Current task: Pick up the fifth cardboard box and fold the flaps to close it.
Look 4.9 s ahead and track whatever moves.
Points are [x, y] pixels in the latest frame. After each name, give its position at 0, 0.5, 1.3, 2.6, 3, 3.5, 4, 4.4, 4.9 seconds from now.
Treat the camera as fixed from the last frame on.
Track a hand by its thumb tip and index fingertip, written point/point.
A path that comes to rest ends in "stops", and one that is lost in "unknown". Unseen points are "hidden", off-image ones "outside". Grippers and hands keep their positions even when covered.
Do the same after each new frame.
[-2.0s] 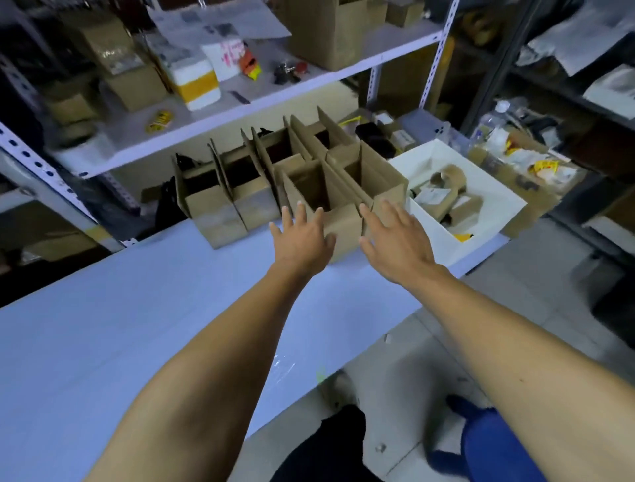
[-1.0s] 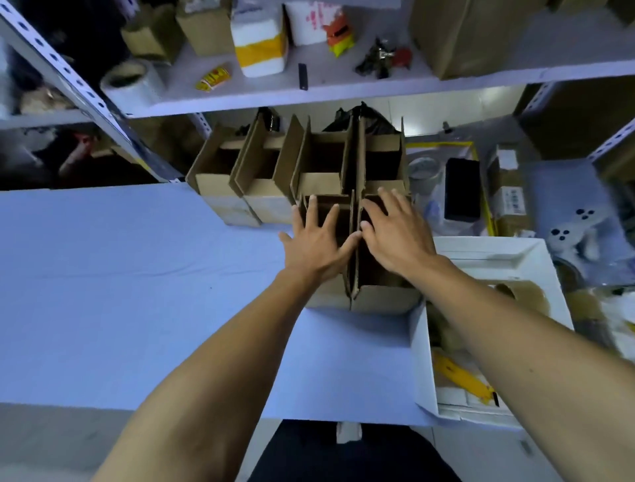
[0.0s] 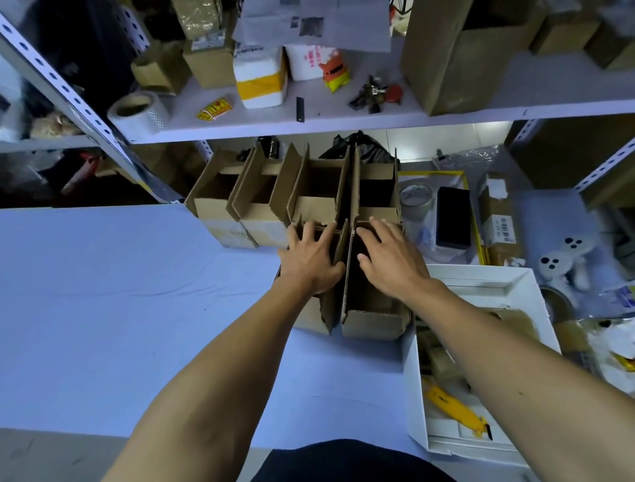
small brown cardboard box: [316, 279] [314, 284] [184, 322] outside outside outside outside outside outside
left hand: [342, 261]/[333, 220] [335, 266]/[326, 253] [176, 315]/[166, 290] outside outside outside outside outside outside
right hand: [361, 252]/[360, 224] [358, 253]/[356, 226] [199, 291]/[192, 259] outside outside outside outside outside outside

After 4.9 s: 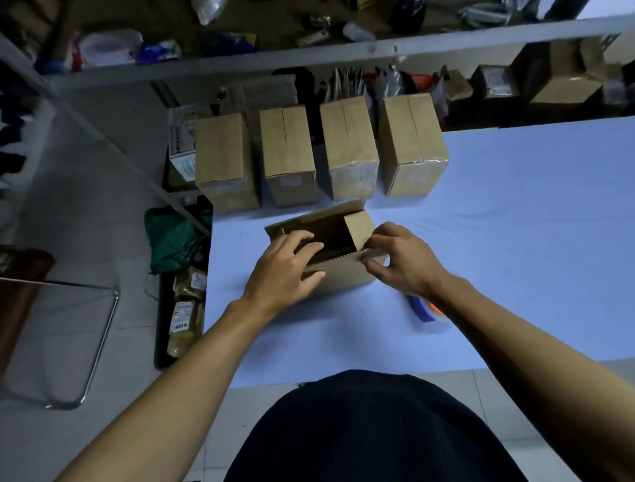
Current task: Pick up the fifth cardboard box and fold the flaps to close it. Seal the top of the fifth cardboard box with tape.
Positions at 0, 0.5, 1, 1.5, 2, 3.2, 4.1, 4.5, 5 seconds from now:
small brown cardboard box: [325, 250] [323, 252] [324, 253] [323, 249] [326, 247] [333, 253] [341, 256] [346, 265] [344, 267]
orange and blue tape dispenser: [429, 308] [429, 308] [429, 308] [429, 308] [429, 308] [433, 282] [426, 223] [379, 219] [347, 232]
left hand: [319, 269]/[315, 246] [309, 285]/[299, 257] [295, 258]/[292, 242] [296, 255]/[290, 217] [339, 268]/[315, 228] [343, 277]/[322, 232] [349, 280]/[332, 233] [351, 290]/[345, 237] [307, 261]/[308, 242]
right hand: [367, 261]/[370, 257] [357, 264]/[362, 261] [350, 248]/[356, 236] [351, 243]/[348, 200] [346, 260]/[350, 234] [407, 293]/[416, 271] [416, 233]/[429, 204] [370, 233]/[375, 197] [339, 241]/[345, 213]

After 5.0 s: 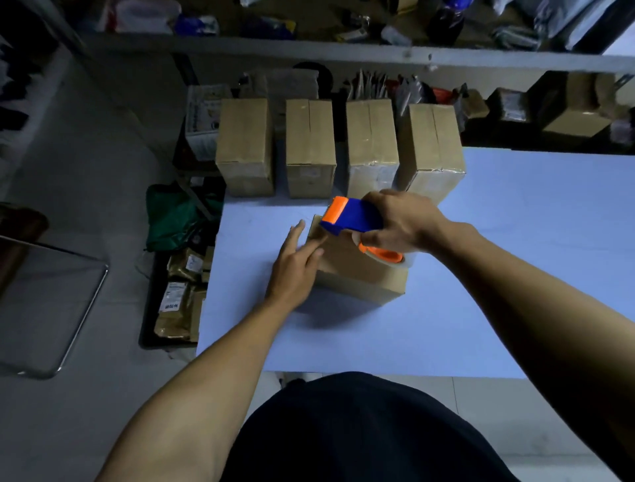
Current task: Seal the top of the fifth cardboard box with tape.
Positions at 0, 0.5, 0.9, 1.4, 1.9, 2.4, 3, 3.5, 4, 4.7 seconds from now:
small brown cardboard box: [357, 260] [356, 266] [356, 266] [356, 266] [356, 266] [356, 266] [356, 266] [356, 266] [356, 266] [367, 270]
orange and blue tape dispenser: [364, 227] [295, 231] [284, 222] [297, 215] [292, 210] [304, 214] [320, 211] [331, 215] [356, 224] [358, 243]
left hand: [320, 250]/[323, 233] [318, 246]/[319, 241] [291, 221]/[304, 226] [304, 223]/[311, 224] [292, 236]/[302, 237] [295, 236]/[301, 243] [292, 243]/[296, 248] [301, 246]/[309, 255] [305, 254]/[315, 235] [336, 254]/[331, 233]
right hand: [358, 234]/[365, 207] [323, 228]/[318, 193] [323, 227]/[321, 195] [325, 223]/[323, 191] [320, 225]/[310, 192] [334, 227]/[321, 195] [345, 230]/[331, 197] [337, 234]/[328, 200] [342, 233]/[335, 198] [353, 243]/[341, 204]

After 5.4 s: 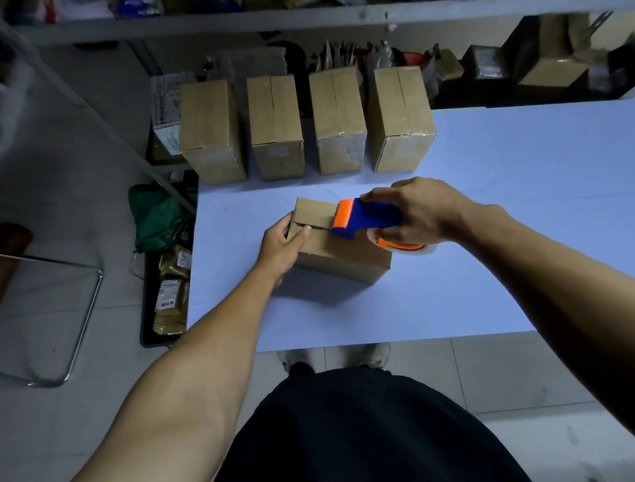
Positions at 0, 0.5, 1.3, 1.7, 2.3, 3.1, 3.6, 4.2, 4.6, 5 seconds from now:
orange and blue tape dispenser: [381, 223] [382, 226] [421, 233] [426, 243] [422, 244] [448, 251] [437, 257] [432, 256] [429, 264] [427, 237]
left hand: [308, 229]/[309, 214] [306, 200]/[310, 222] [301, 199]/[295, 217] [304, 200]/[288, 206] [361, 232]/[357, 194] [372, 221]/[358, 195] [374, 220]/[363, 200] [397, 230]/[383, 209] [392, 236]/[381, 213] [404, 235]/[381, 209]
right hand: [373, 225]/[360, 189] [370, 226]/[356, 194] [421, 240]/[400, 202] [425, 254]/[411, 215] [420, 257]/[414, 219] [443, 262]/[433, 220] [436, 265]/[422, 227] [416, 253]/[409, 230] [409, 261]/[404, 247] [422, 242]/[415, 212]

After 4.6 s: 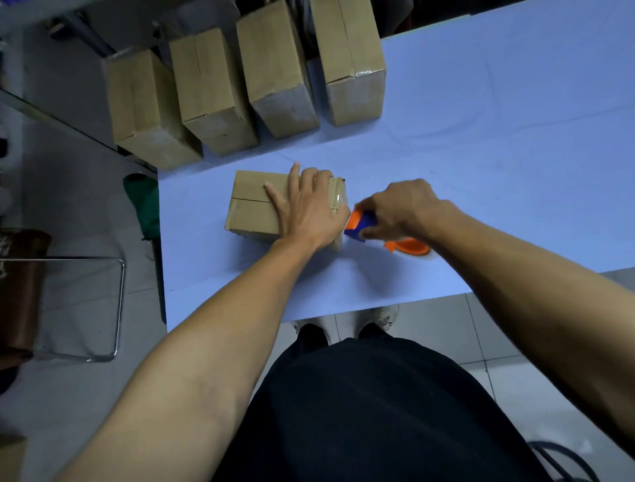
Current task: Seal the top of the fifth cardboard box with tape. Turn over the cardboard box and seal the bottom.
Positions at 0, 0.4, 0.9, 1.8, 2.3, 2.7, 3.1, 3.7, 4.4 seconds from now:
small brown cardboard box: [286, 210] [285, 211] [304, 249] [305, 257] [305, 257] [305, 257] [305, 257] [299, 253] [303, 257]
orange and blue tape dispenser: [382, 229] [377, 198] [384, 196] [368, 160] [354, 164] [372, 190] [369, 198] [365, 206] [359, 207]
left hand: [340, 203]/[328, 178] [350, 200]/[327, 173] [297, 188]/[281, 198] [322, 156]/[328, 158] [307, 159]/[313, 162] [277, 178]/[281, 186] [276, 183]/[280, 193] [285, 183]/[290, 201] [303, 192]/[289, 198]
right hand: [358, 229]/[357, 212] [369, 206]/[362, 171] [374, 202]/[365, 158] [359, 163]/[339, 105] [343, 163]/[321, 108] [363, 191]/[340, 144] [359, 197]/[337, 152] [358, 205]/[333, 160] [352, 207]/[332, 159]

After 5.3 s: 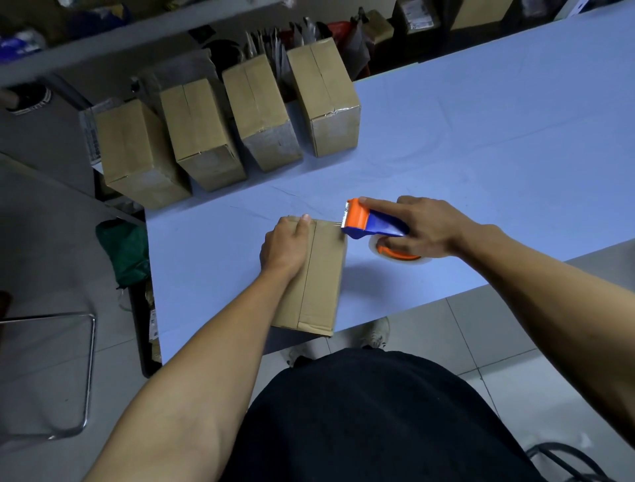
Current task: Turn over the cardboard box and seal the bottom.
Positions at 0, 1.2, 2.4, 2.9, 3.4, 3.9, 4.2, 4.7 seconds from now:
orange and blue tape dispenser: [382, 228] [395, 235] [376, 228] [369, 229] [372, 244] [386, 220] [373, 221] [392, 233]
left hand: [303, 213]/[292, 220] [333, 217]/[302, 194] [337, 218]/[303, 197] [335, 217]/[302, 198] [335, 216]/[302, 198] [308, 215]/[278, 193] [296, 217]/[274, 217] [282, 218]/[285, 227]
right hand: [381, 233]/[363, 191] [390, 244]/[380, 202] [379, 225]/[360, 214] [371, 230]/[360, 214] [359, 251]/[368, 236] [381, 243]/[356, 207] [371, 231]/[365, 207] [329, 216]/[328, 220]

